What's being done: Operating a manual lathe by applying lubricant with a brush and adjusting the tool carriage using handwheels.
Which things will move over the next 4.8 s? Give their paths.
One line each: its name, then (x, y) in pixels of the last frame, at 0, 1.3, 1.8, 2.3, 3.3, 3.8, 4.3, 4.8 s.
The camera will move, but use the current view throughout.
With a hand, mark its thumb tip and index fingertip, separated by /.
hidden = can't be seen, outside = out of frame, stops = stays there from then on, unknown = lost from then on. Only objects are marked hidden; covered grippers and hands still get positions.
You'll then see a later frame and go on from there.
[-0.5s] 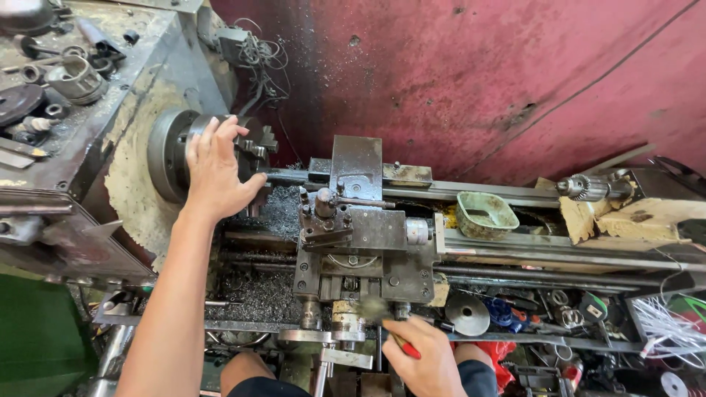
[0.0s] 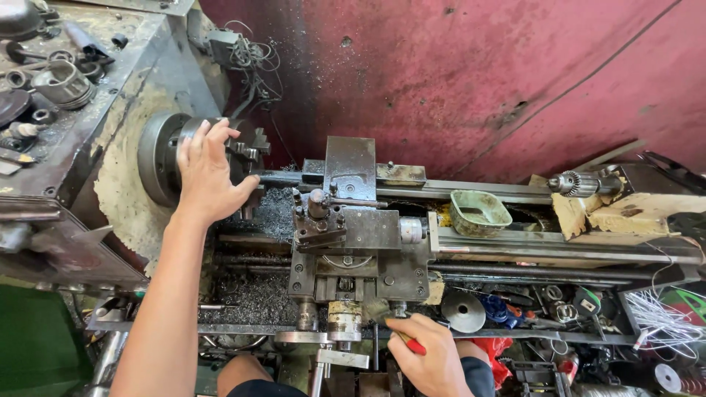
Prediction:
red-handled brush: (402, 334) (356, 312) (343, 286) (394, 302) (407, 291) (401, 292) (358, 298) (356, 293)
right hand: (394, 335)/(386, 322) (349, 326)/(345, 305) (342, 303)/(335, 282) (390, 319)/(387, 296) (403, 306)/(400, 285) (399, 309)/(395, 291) (358, 313)/(349, 291) (354, 304)/(350, 288)

